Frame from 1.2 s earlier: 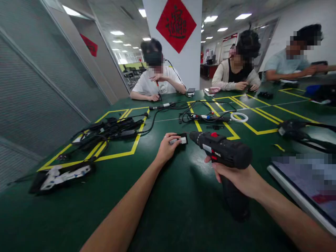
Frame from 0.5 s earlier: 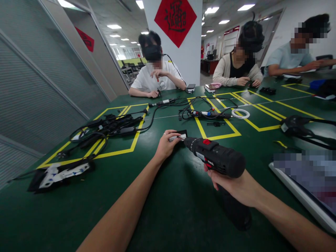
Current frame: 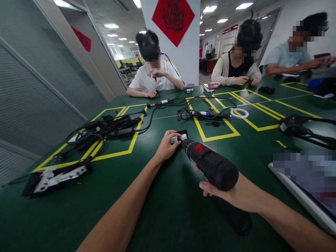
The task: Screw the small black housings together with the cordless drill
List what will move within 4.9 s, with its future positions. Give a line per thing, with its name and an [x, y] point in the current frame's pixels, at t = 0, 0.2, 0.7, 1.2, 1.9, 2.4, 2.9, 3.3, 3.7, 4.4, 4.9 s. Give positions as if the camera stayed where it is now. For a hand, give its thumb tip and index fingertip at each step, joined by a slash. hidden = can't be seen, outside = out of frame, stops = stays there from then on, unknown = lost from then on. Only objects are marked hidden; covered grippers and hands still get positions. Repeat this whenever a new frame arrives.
right hand: [203, 187]/[203, 147] [207, 184]/[201, 152] [207, 184]/[202, 177] [208, 183]/[205, 179] [207, 183]/[201, 170] [208, 184]/[204, 179] stops

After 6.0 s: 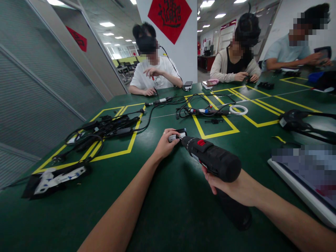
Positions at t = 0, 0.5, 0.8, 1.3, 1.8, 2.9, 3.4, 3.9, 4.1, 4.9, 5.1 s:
right hand: [206, 181]/[204, 178] [207, 181]/[204, 176] [206, 180]/[203, 176] [206, 181]/[203, 177] [206, 182]/[204, 177] [207, 181]/[202, 176] [206, 181]/[198, 169] [206, 181]/[198, 169] [206, 182]/[199, 172] stops

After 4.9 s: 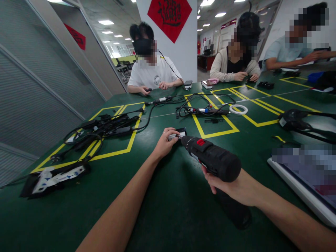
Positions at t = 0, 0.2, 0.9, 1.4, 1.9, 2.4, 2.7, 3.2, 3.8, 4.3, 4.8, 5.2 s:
black and red cordless drill: [218, 165] [218, 165] [217, 165] [218, 165] [218, 165] [222, 160] [228, 155] [223, 158] [221, 159] [216, 166] stops
right hand: [205, 181]/[199, 172] [206, 181]/[200, 171] [206, 181]/[203, 175] [206, 181]/[203, 177] [207, 180]/[203, 176] [208, 177]/[203, 171] [215, 173]/[211, 173] [212, 176]/[208, 175] [211, 175]/[207, 176] [206, 180]/[203, 177] [206, 182]/[202, 177] [207, 183]/[203, 179]

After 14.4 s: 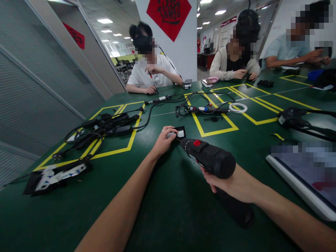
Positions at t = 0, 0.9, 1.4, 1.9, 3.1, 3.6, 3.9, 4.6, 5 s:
black and red cordless drill: [213, 163] [213, 162] [213, 163] [213, 163] [219, 159] stops
right hand: [205, 179]/[200, 177] [205, 180]/[200, 175] [204, 179]/[201, 176] [205, 180]/[204, 178] [205, 175]/[204, 173] stops

